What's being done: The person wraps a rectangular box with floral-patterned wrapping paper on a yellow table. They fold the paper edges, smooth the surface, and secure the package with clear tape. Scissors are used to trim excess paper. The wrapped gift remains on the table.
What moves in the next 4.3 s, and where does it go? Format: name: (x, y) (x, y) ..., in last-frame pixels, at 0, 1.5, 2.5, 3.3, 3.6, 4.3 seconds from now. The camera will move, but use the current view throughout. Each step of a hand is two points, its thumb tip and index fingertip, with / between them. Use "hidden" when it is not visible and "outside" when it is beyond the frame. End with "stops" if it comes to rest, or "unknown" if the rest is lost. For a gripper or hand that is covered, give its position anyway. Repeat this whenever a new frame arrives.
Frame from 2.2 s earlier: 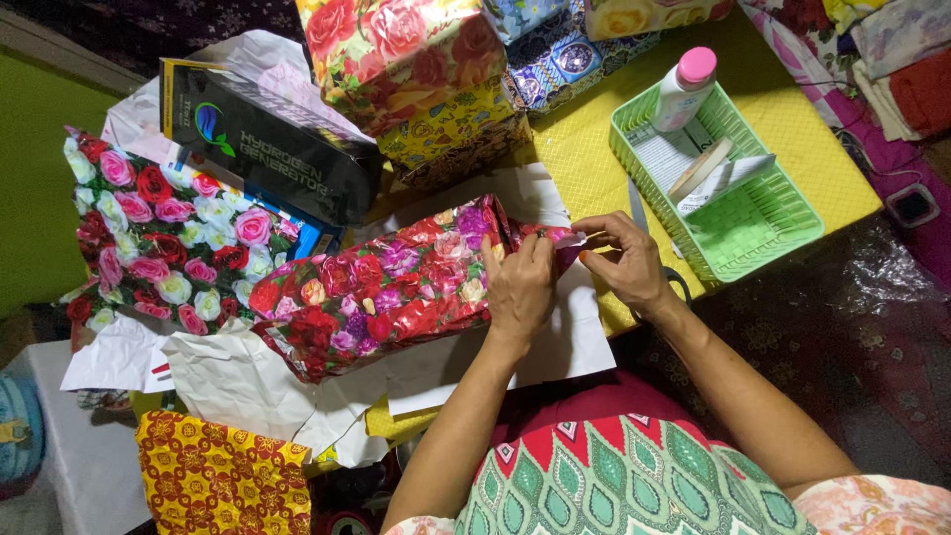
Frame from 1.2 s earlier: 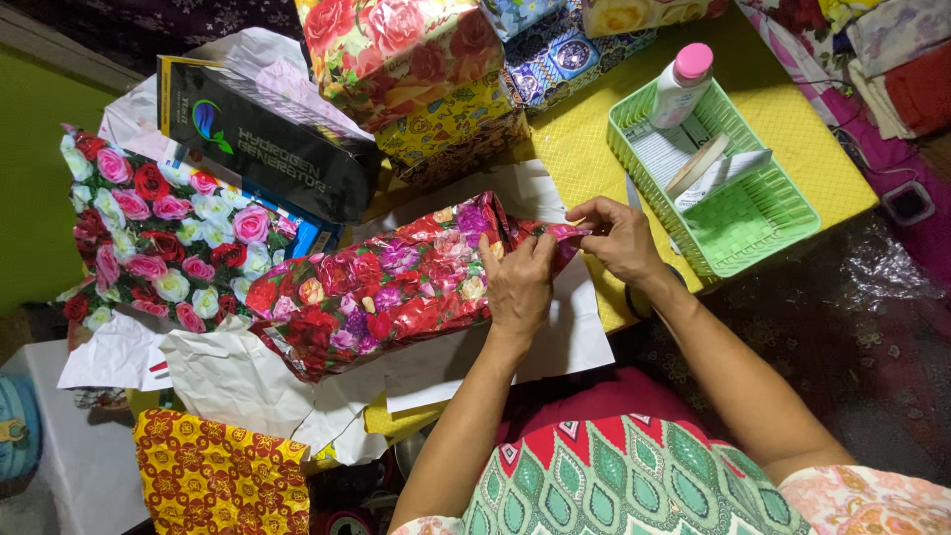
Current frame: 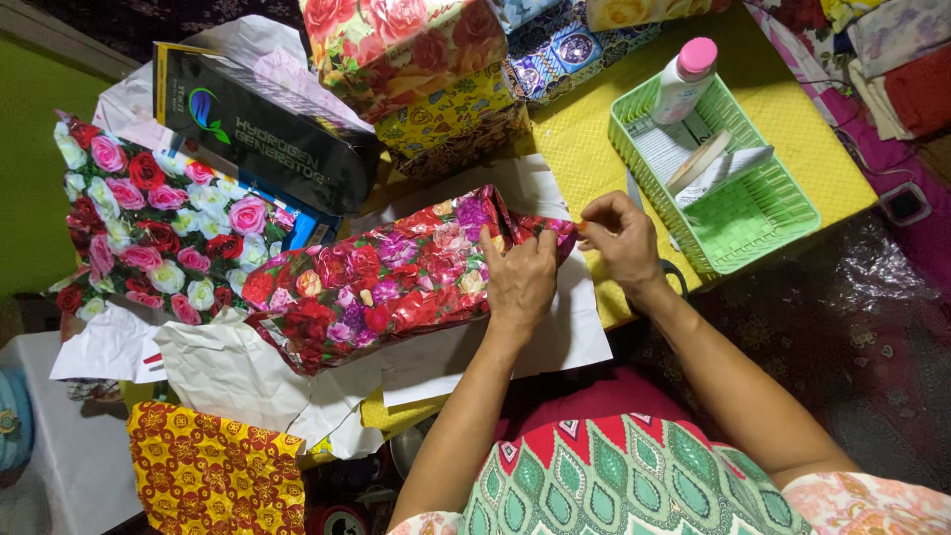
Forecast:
box wrapped in red floral paper: (383, 279) (394, 275) (370, 282) (282, 312) (291, 318) (331, 307)
left hand: (544, 246)/(547, 238) (493, 254)/(494, 226) (453, 314)/(442, 281) (390, 336)/(272, 336) (406, 322)/(298, 354) (412, 329)/(345, 339)
right hand: (579, 220)/(582, 218) (543, 286)/(533, 252) (515, 259)/(505, 260) (309, 291)/(313, 285) (343, 320)/(330, 290) (419, 295)/(405, 260)

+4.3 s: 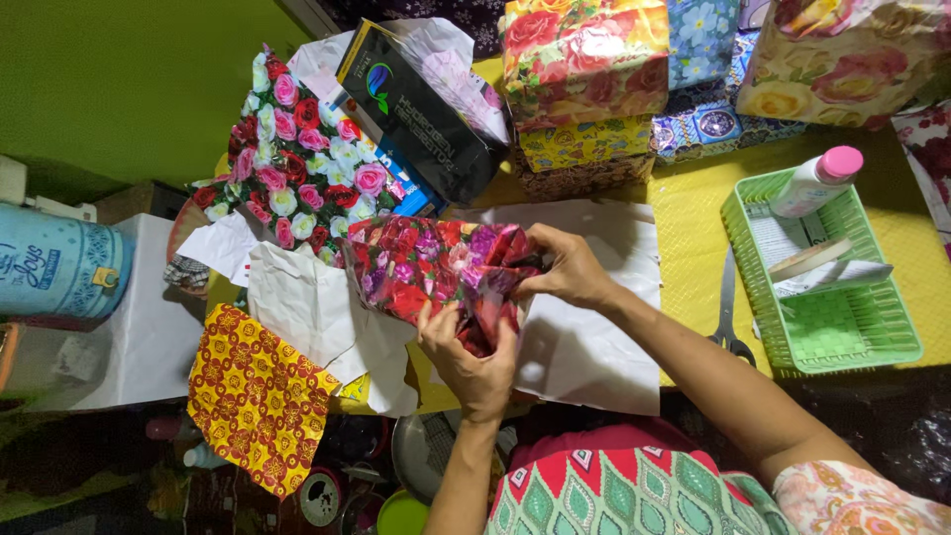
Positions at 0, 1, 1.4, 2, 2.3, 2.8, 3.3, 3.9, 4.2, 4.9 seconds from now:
box wrapped in red floral paper: (440, 272) (479, 274) (483, 274) (485, 273) stops
left hand: (504, 317)/(452, 302) (585, 346)/(561, 324) (608, 347)/(593, 334) (604, 347)/(593, 345) (600, 349)/(592, 343) (593, 342)/(587, 341) (600, 354)/(593, 358) (602, 357)/(578, 354) (594, 354)/(587, 354) (580, 345)/(575, 349)
right hand: (514, 290)/(513, 254) (607, 320)/(603, 307) (615, 336)/(612, 329) (614, 346)/(618, 337) (615, 348)/(617, 336) (616, 359)/(611, 346) (611, 345)/(604, 333) (606, 356)/(592, 342) (604, 355)/(593, 339) (589, 333)/(588, 325)

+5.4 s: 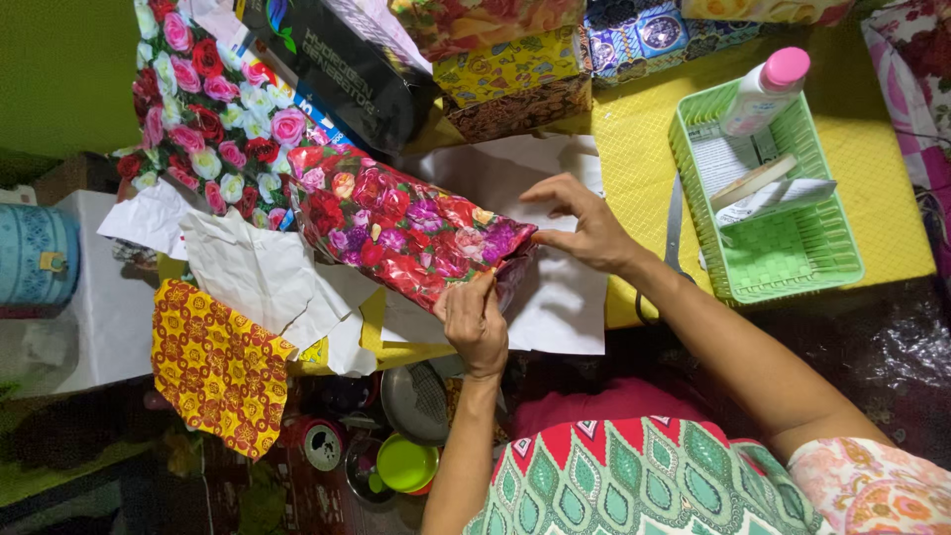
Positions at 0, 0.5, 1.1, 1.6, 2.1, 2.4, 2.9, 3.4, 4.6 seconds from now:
left hand: (493, 282)/(489, 272) (507, 265)/(498, 249) (518, 297)/(509, 277) (554, 317)/(550, 287) (537, 319)/(533, 292) (537, 311)/(523, 289) (543, 297)/(538, 299) (538, 311)/(544, 288) (542, 309)/(537, 302)
right hand: (530, 242)/(524, 203) (541, 240)/(545, 210) (574, 235)/(565, 221) (584, 290)/(580, 285) (588, 307)/(569, 285) (607, 300)/(594, 296) (602, 308)/(580, 296) (582, 313)/(573, 300) (554, 311)/(540, 292)

